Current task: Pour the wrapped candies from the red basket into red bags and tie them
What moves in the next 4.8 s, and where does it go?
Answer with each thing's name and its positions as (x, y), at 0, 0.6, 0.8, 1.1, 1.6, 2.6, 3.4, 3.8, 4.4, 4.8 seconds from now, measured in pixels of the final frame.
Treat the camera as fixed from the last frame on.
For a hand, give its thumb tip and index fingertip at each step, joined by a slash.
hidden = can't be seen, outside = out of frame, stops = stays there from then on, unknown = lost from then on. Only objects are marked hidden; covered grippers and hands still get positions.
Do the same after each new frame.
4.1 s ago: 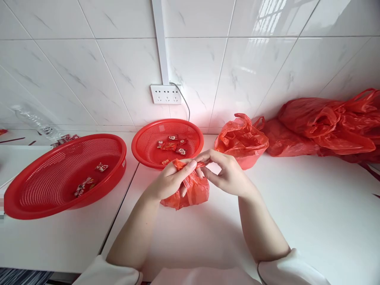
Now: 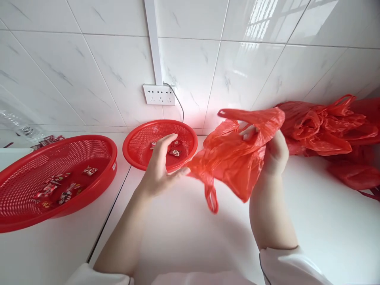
red plastic bag: (232, 158) (194, 196) (184, 189) (185, 184) (182, 188) (188, 207) (185, 201) (184, 197) stops
red plastic basket: (160, 145) (160, 145) (160, 145) (160, 145) (160, 145) (160, 145) (160, 145) (161, 146) (170, 135) (176, 135)
flat red candy packet: hidden hidden hidden hidden hidden (164, 150) (164, 150) (164, 150) (164, 150) (178, 171)
left hand: (190, 169)/(180, 137) (181, 163)/(173, 178) (185, 167)/(169, 178) (183, 166)/(167, 176) (165, 157)/(164, 162) (164, 214)/(182, 199) (166, 164)/(176, 178) (167, 172)/(170, 170) (172, 181)/(177, 176) (174, 183)/(179, 174)
right hand: (264, 127)/(252, 136) (265, 135)/(260, 141) (236, 154)/(234, 145) (208, 170)/(201, 169) (201, 194)/(197, 193) (198, 203)/(189, 197) (189, 200)/(183, 180) (193, 172)/(191, 171) (187, 172)/(184, 159) (182, 188)/(179, 170)

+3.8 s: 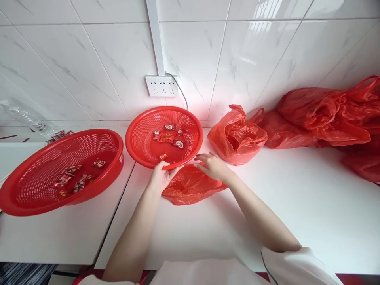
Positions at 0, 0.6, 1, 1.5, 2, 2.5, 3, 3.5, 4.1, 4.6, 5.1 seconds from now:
red plastic basket: (164, 138) (173, 126) (179, 126) (170, 125) (168, 125) (176, 128) (172, 128) (190, 132) (167, 126) (179, 128) (166, 126)
flat red candy packet: (167, 137) (167, 137) (182, 161) (189, 161) (201, 181) stops
small orange wrapped candy: hidden hidden hidden (172, 152) (172, 152) (172, 152) (172, 152) (184, 165) (190, 193) (190, 193) hidden
dark red wrapped candy: hidden hidden hidden (182, 151) (182, 151) (182, 151) (182, 151) (182, 151) (182, 151) (184, 164) (191, 191)
left hand: (171, 163)/(174, 161) (176, 171)/(181, 166) (178, 173)/(183, 165) (173, 170)/(178, 164) (173, 170)/(178, 162) (178, 173)/(184, 166) (176, 171)/(182, 165) (184, 177)/(187, 169) (173, 170)/(180, 163) (178, 173)/(184, 167) (172, 170)/(179, 164)
right hand: (197, 163)/(195, 162) (190, 162)/(187, 151) (186, 178)/(183, 161) (193, 164)/(190, 166) (196, 159)/(198, 160) (186, 178)/(180, 169) (192, 160)/(191, 164) (187, 170)/(182, 167) (189, 162)/(187, 166) (186, 171)/(181, 164) (195, 152)/(193, 162)

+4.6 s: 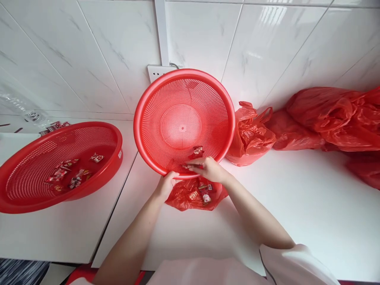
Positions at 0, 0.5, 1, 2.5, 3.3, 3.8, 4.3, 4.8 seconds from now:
red plastic basket: (183, 125) (169, 122) (194, 127) (158, 109) (172, 92) (33, 223) (56, 181) (51, 169)
red plastic basket: (62, 166) (62, 166) (62, 166) (62, 166) (114, 144) (146, 141) (183, 138) (183, 138)
dark red wrapped candy: (188, 165) (193, 192) (193, 192) (193, 192) (193, 192) hidden hidden hidden
dark red wrapped candy: (198, 150) (198, 150) (193, 157) (205, 191) (205, 191) hidden hidden hidden
left hand: (180, 173)/(186, 166) (174, 169)/(181, 163) (182, 176)/(187, 172) (172, 170)/(178, 164) (133, 167)/(120, 161) unknown
right hand: (190, 172)/(183, 163) (199, 151)/(196, 161) (199, 157)/(193, 154) (204, 160)/(201, 151) (217, 151)/(227, 142) (136, 204)/(140, 188) (106, 191)/(109, 179) (122, 243)/(110, 241)

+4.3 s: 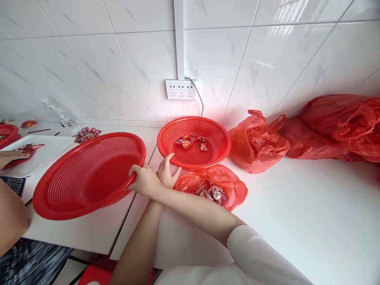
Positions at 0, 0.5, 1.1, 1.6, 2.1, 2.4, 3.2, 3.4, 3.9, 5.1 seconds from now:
red plastic bag: (214, 188) (214, 188) (212, 192) (217, 188) (210, 193) (210, 181) (214, 182) (212, 182) (216, 179) (235, 175)
red plastic basket: (92, 174) (93, 162) stops
left hand: (178, 168)/(172, 155) (175, 168)/(168, 151) (201, 211)/(194, 201) (190, 190)/(187, 190) (187, 187)/(193, 188) (178, 168)/(176, 173) (220, 141)/(221, 150) (210, 146)/(216, 151) (206, 169)/(217, 173) (181, 160)/(173, 170)
right hand: (127, 186)/(130, 176) (147, 227)/(136, 225) (234, 188)/(235, 183) (243, 171)/(240, 172) (230, 186)/(228, 185) (241, 168)/(240, 173) (225, 150)/(217, 142) (227, 150)/(225, 151) (227, 158)/(220, 156) (306, 121)/(278, 138)

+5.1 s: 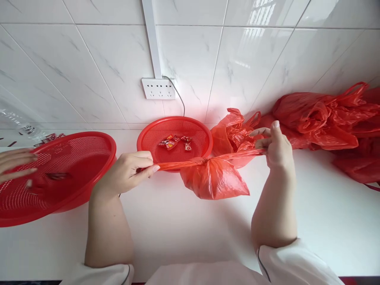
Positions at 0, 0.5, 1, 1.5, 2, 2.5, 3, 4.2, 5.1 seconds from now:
red plastic bag: (213, 177) (211, 189) (244, 194) (353, 181) stops
red plastic bag: hidden hidden hidden hidden (234, 138) (282, 123) (263, 159) (203, 200) (199, 192)
red bag stuffed with spare bags: (236, 136) (236, 136) (236, 136) (236, 136) (236, 136) (236, 151) (243, 141) stops
left hand: (157, 168)/(150, 179) (171, 162)/(173, 156) (180, 167)/(180, 161) (185, 167)/(185, 164) (220, 164)/(225, 157) (238, 153)/(233, 145) (238, 132)/(249, 136) (207, 201)/(215, 199) (180, 199)/(175, 201)
right hand: (272, 121)/(252, 137) (230, 157)/(228, 151) (268, 193)/(249, 189) (277, 142)/(270, 141) (241, 135)/(238, 133) (328, 117)/(315, 112) (282, 128)/(276, 128) (221, 177)/(215, 177) (218, 177)/(217, 173)

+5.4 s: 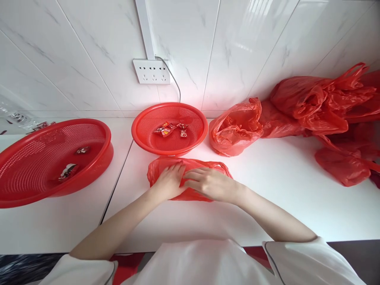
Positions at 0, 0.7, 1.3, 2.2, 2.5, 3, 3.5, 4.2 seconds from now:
red plastic basket: (170, 129) (170, 129) (169, 125) (179, 123) stops
red candy packet: hidden hidden hidden (193, 135) (194, 138) (189, 146) (187, 186) (187, 186)
yellow and red candy packet: hidden hidden (171, 148) (171, 148) (171, 148) (171, 148) (171, 148) (184, 143)
left hand: (188, 183)/(189, 168) (159, 151)/(170, 159) (167, 162)/(171, 158) (172, 162)/(177, 157) stops
right hand: (194, 187)/(186, 187) (203, 166)/(197, 163) (188, 147)/(185, 148) (193, 133)/(188, 134) (189, 139)/(186, 136) (187, 150)/(187, 146) (177, 158)/(175, 141) (185, 145)/(183, 142)

